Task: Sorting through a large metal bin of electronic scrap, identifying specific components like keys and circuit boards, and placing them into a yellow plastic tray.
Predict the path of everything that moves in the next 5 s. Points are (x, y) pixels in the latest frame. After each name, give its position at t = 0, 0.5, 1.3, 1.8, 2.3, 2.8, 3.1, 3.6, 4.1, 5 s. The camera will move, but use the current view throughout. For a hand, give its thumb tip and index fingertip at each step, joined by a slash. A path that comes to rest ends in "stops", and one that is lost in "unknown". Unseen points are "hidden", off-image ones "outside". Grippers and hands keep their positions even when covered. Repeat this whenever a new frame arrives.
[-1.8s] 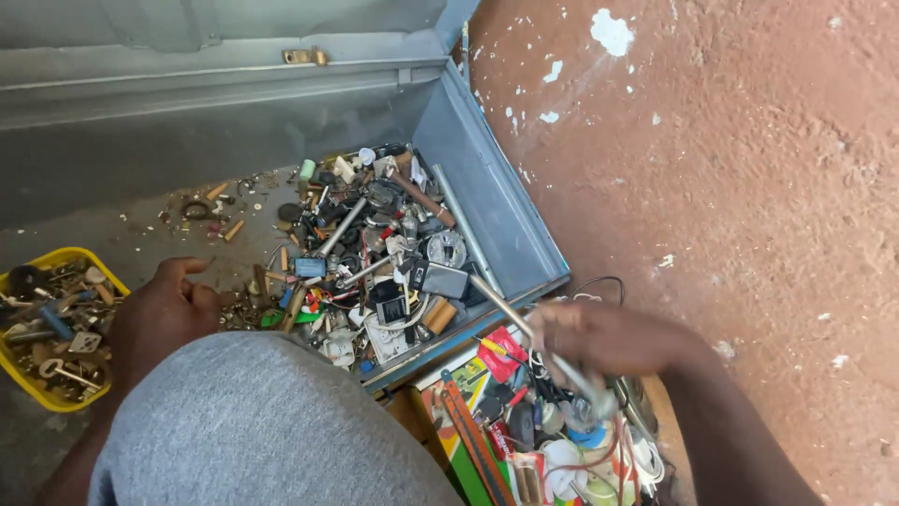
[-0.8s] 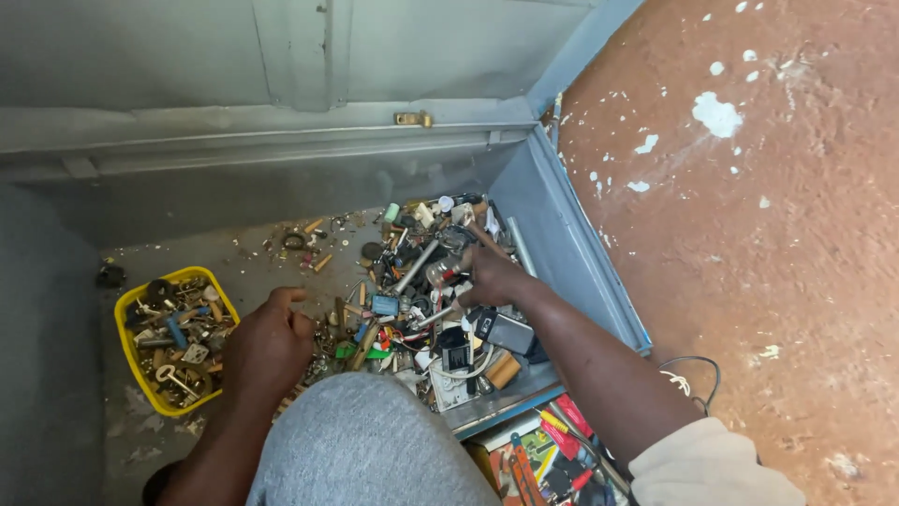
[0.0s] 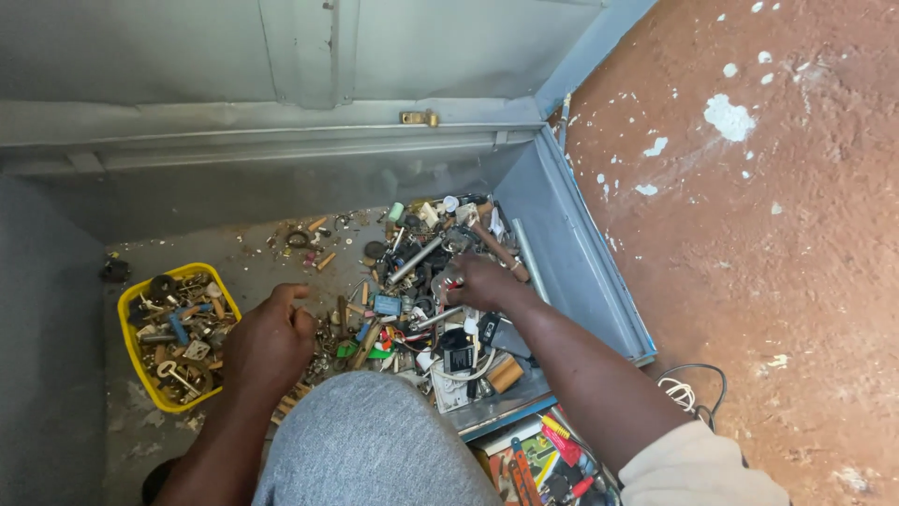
metal plate with red terminals and black cable: (448, 285) (487, 236) (622, 286) (873, 376) outside outside outside outside hidden hidden
left hand: (296, 310)/(303, 294) (297, 306)/(301, 291) (293, 313)/(298, 292) (292, 316)/(298, 299) (292, 317)/(296, 300) (289, 317)/(294, 300) (297, 317)/(300, 302) (298, 316)/(305, 302) (304, 312)/(309, 295) (315, 313)/(319, 298)
right hand: (444, 296)/(453, 282) (496, 223)/(491, 214) (628, 227)/(606, 224) outside/(884, 271) outside (705, 476)/(704, 479) outside/(690, 499) (568, 356)/(586, 339) (436, 345)/(440, 310) (419, 284)/(414, 273)

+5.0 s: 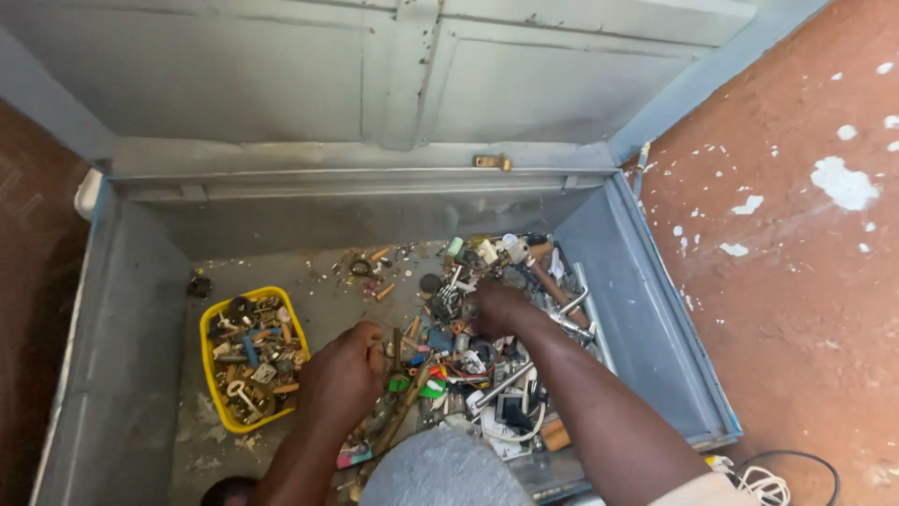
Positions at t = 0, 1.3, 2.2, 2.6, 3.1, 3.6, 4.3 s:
brass padlock: hidden hidden (371, 332) (365, 332) (372, 338) (386, 345) (366, 339)
small silver padlock: hidden hidden hidden hidden (464, 292) (393, 320) (367, 312)
left hand: (374, 354)/(378, 336) (377, 321)/(380, 312) (374, 292)/(377, 313) (367, 310)/(368, 311) (376, 320)/(377, 311) (395, 304)/(398, 313) (358, 287)/(378, 309)
right hand: (475, 329)/(469, 316) (466, 314)/(465, 299) (401, 318)/(379, 310) (447, 350)/(460, 342) (467, 285)/(450, 284) (408, 302)/(389, 287) (478, 295)/(482, 291)

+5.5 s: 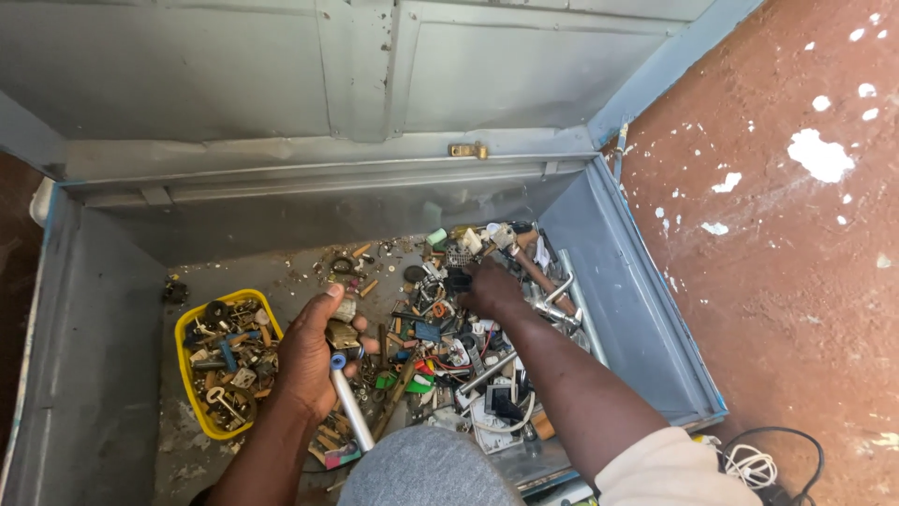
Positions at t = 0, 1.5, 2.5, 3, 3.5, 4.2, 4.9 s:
silver tube with blue ring end: (350, 405) (344, 399) (318, 414) stops
black round plastic disc: (458, 280) (422, 279) (349, 322) (353, 321) stops
left hand: (339, 288)/(349, 304) (369, 310)/(361, 294) (355, 312)/(347, 319) stops
right hand: (458, 305)/(468, 273) (435, 278)/(429, 262) (446, 301)/(442, 288) (473, 288)/(475, 291) (514, 269)/(500, 260) (475, 297)/(478, 296) (494, 257)/(494, 263)

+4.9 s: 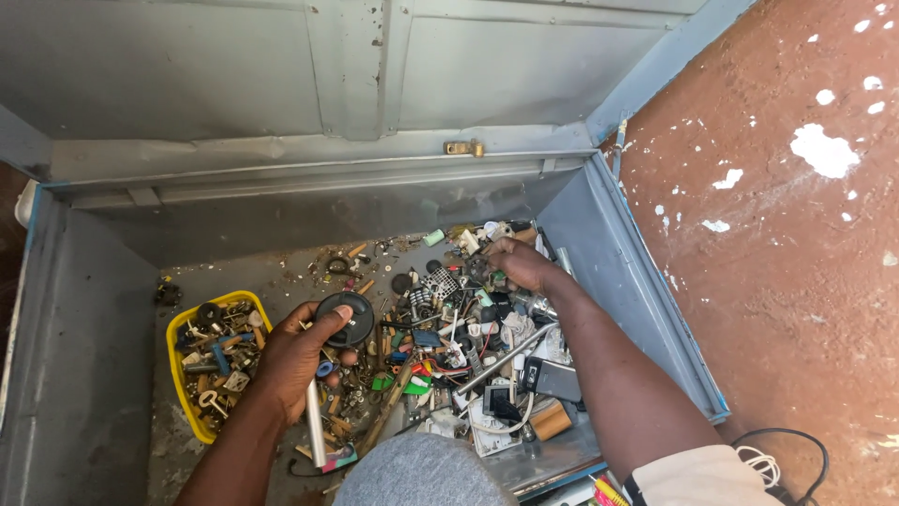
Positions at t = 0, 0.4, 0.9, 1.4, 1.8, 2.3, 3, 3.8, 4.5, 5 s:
silver tube with blue ring end: (315, 419) (326, 408) (300, 377) outside outside outside outside outside outside hidden
black round plastic disc: (344, 319) (344, 313) (308, 287) (561, 424) outside outside outside outside hidden hidden
small dark green circuit component: (492, 264) (476, 271) (612, 330) hidden hidden hidden outside hidden hidden hidden
left hand: (347, 310)/(341, 319) (347, 305)/(347, 301) (299, 274)/(305, 279) unknown
right hand: (489, 258)/(488, 264) (475, 247)/(455, 251) (579, 276)/(572, 311) outside outside outside outside outside outside outside

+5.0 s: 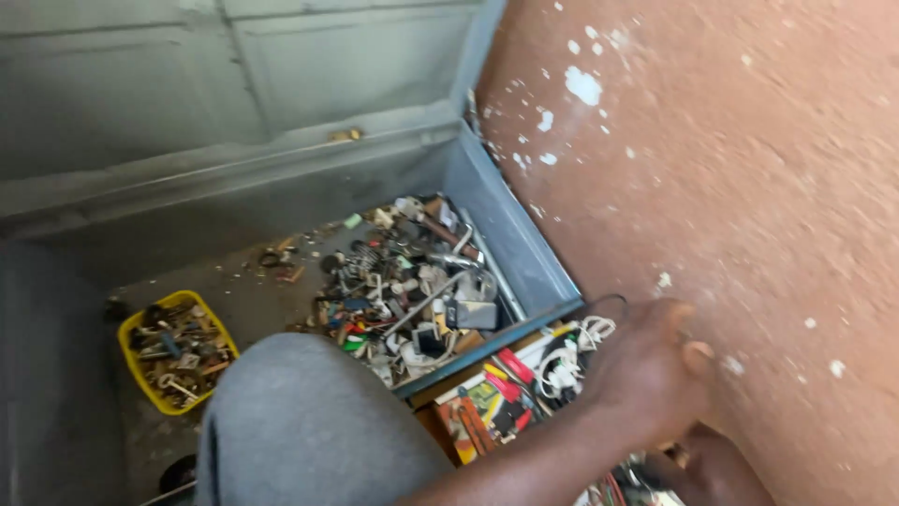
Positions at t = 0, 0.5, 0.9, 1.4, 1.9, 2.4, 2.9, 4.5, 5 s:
chrome metal fitting: (455, 260) (455, 260) (455, 260) (455, 260) (455, 260) hidden hidden (441, 188) (612, 349)
left hand: (695, 344)/(684, 306) (184, 191)/(203, 167) (140, 275)/(148, 262) (126, 298)/(139, 293) (83, 301)/(94, 289) (115, 296)/(125, 285) (125, 304)/(137, 303) (136, 314)/(146, 314) unknown
right hand: (643, 450)/(647, 420) (589, 327)/(585, 315) (357, 280)/(350, 268) (279, 372)/(269, 357) (342, 366)/(339, 367) (320, 296)/(327, 270) (330, 288)/(316, 275) (441, 189)/(437, 182) (619, 363)/(602, 328)

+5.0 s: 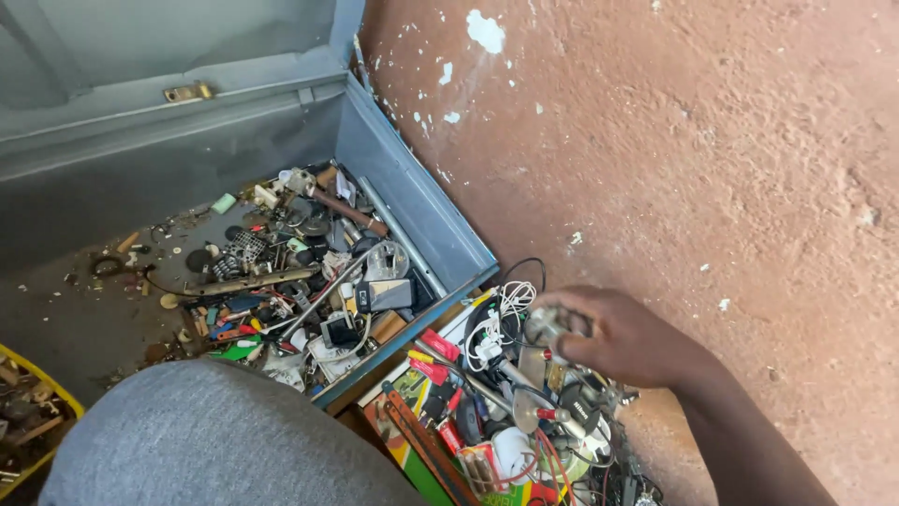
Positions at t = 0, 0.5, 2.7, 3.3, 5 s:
chrome metal fitting: (548, 326) (539, 353) (528, 350) stops
long steel rod: (326, 292) (326, 292) (569, 342) (543, 301) (543, 301)
thin dark metal tool: hidden hidden hidden (289, 302) (424, 297)
right hand: (557, 341)/(533, 303) (548, 374)/(526, 335) (508, 269)/(508, 266) (302, 299)/(283, 282) (451, 290)/(461, 296)

